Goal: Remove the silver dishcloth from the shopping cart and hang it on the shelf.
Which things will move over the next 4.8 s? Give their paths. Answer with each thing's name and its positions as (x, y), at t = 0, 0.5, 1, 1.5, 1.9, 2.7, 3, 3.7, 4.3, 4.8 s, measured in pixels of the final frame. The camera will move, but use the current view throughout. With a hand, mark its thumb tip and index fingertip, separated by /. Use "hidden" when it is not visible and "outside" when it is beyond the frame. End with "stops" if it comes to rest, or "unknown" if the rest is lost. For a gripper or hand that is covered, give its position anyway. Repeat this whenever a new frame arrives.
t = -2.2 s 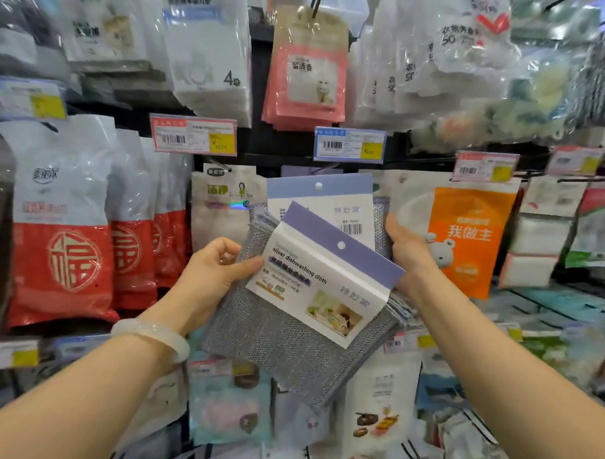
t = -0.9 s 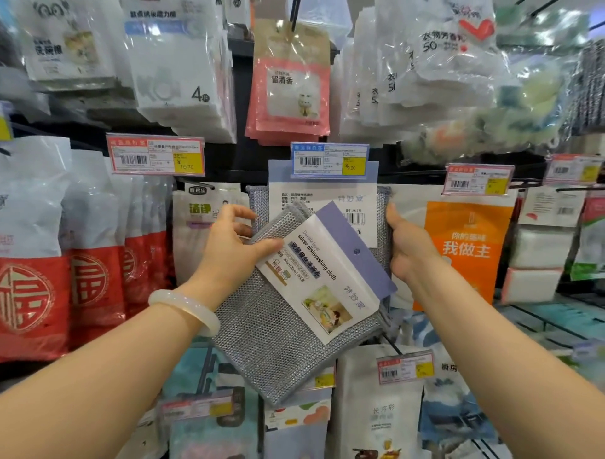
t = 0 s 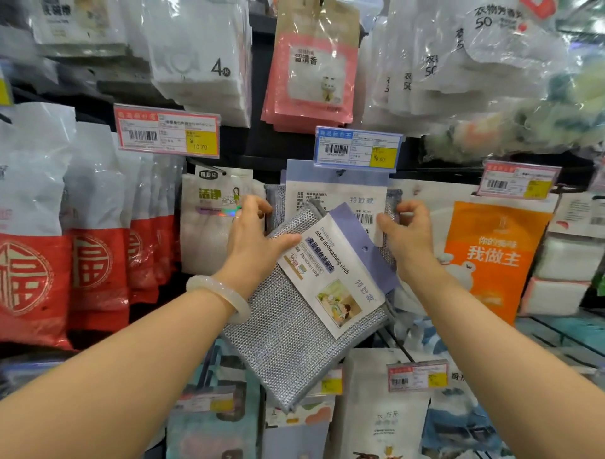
silver dishcloth pack with purple header: (336, 232) (322, 215) (329, 209) hidden hidden hidden hidden hidden hidden hidden
silver dishcloth pack with purple header: (309, 301) (296, 307) (297, 291) (335, 266) (336, 243) (329, 240) (325, 236) (318, 227) stops
left hand: (300, 235)/(270, 208) (291, 237)/(276, 228) (272, 224)/(259, 213) (285, 222)/(298, 176) (281, 209)/(297, 165) (285, 217)/(288, 177) (292, 233)/(294, 176) (294, 261)/(296, 203) (42, 420)/(29, 303) unknown
right hand: (379, 213)/(393, 208) (356, 215)/(367, 214) (362, 260)/(367, 253) (390, 225)/(400, 208) (389, 201)/(398, 180) (351, 239)/(363, 195) (330, 255)/(338, 208) (306, 271)/(321, 222) (75, 391)/(84, 293) unknown

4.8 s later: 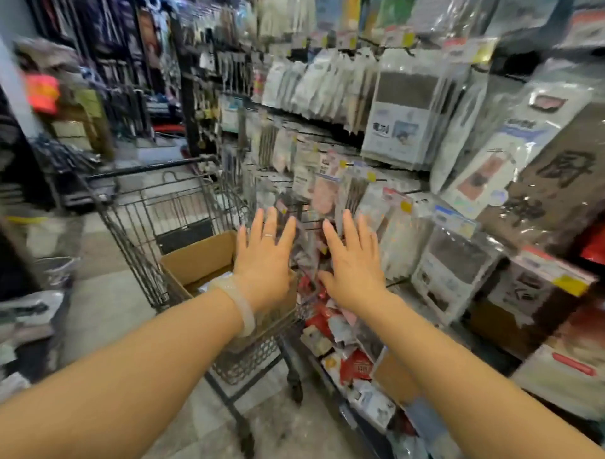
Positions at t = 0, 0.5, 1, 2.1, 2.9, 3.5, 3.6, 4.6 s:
silver dishcloth pack with purple header: (219, 284) (219, 284) (230, 287) (237, 272) (321, 221) outside hidden outside
left hand: (289, 263)/(291, 208) (213, 249)/(194, 223) (225, 285)/(204, 292) (227, 271)/(206, 278) (312, 214)/(291, 193) outside unknown
right hand: (319, 264)/(326, 214) (243, 237)/(245, 213) (240, 282)/(248, 267) (249, 273)/(246, 263) (342, 239)/(364, 227) unknown

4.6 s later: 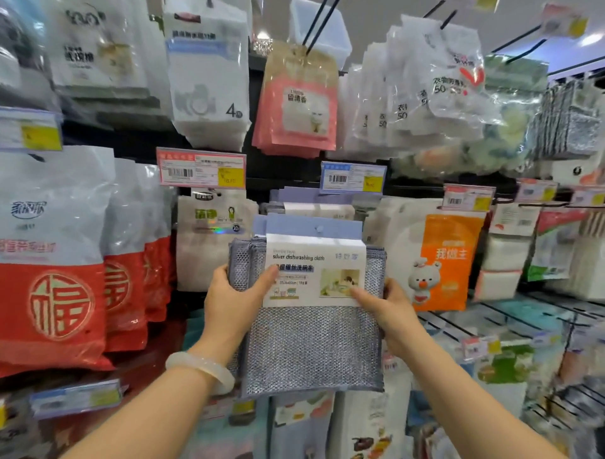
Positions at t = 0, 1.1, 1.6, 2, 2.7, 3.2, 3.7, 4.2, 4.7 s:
silver dishcloth pack with purple header: (314, 305) (332, 260) (336, 266) (339, 265) (330, 262) (320, 256) (311, 247) (320, 248) (320, 248)
silver dishcloth pack with purple header: (293, 308) (236, 328) (238, 336) (241, 335) (244, 339) (223, 339) (218, 341) (231, 343) (229, 346)
left hand: (277, 268)/(248, 266) (281, 241)/(245, 249) (288, 246)/(251, 260) (289, 244)/(252, 261) (285, 243)/(251, 262) (231, 250)/(206, 277) (212, 256)/(195, 284) (230, 249)/(216, 263) (231, 249)/(217, 260)
right hand: (348, 289)/(362, 280) (369, 243)/(376, 237) (372, 251)/(378, 246) (374, 248)/(379, 243) (362, 239)/(373, 237) (313, 270)/(324, 236) (292, 256)/(300, 236) (289, 280)/(292, 255) (284, 282)/(273, 275)

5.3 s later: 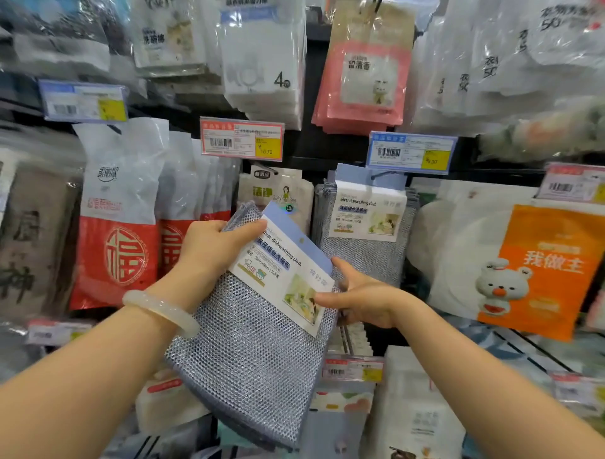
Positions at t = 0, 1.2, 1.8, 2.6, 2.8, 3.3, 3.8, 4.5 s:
silver dishcloth pack with purple header: (263, 322) (368, 237) (365, 246) (357, 237) (353, 237) (347, 235) stops
left hand: (267, 224)/(255, 240) (346, 222)/(327, 165) (344, 223)/(322, 174) (336, 239)/(315, 182) (348, 257)/(344, 198) (330, 297)/(330, 235) outside unknown
right hand: (314, 305)/(322, 256) (424, 213)/(454, 165) (415, 207)/(439, 170) (361, 258)/(372, 212) (360, 270)/(369, 220) (340, 299)/(343, 247) (27, 437)/(9, 346) unknown

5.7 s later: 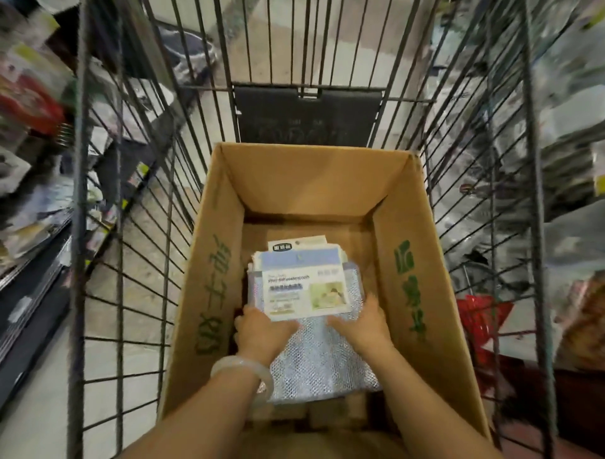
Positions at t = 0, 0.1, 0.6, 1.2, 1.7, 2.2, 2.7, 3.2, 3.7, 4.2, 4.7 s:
silver dishcloth pack with purple header: (307, 324) (314, 330) (411, 300) hidden hidden hidden hidden hidden hidden hidden hidden
left hand: (297, 325)/(262, 314) (291, 315)/(259, 315) (346, 304)/(296, 252) unknown
right hand: (325, 318)/(362, 297) (330, 313)/(361, 305) (429, 293)/(462, 280) unknown

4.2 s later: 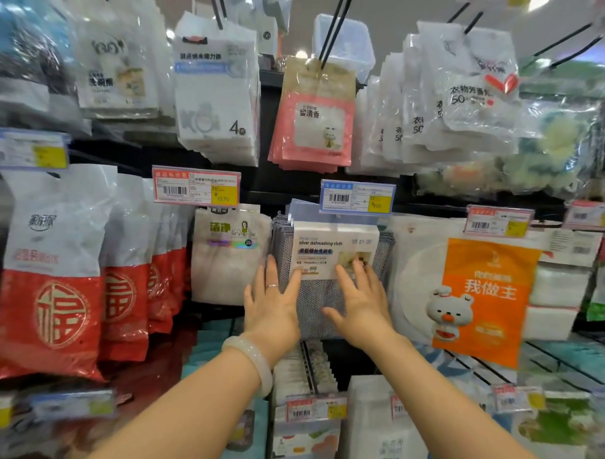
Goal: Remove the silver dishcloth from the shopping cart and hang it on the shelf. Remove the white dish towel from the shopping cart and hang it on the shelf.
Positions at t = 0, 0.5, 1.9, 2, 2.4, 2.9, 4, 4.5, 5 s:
left hand: (297, 317)/(298, 260) (179, 432)/(186, 352) unknown
right hand: (321, 302)/(338, 259) (229, 412)/(234, 347) unknown

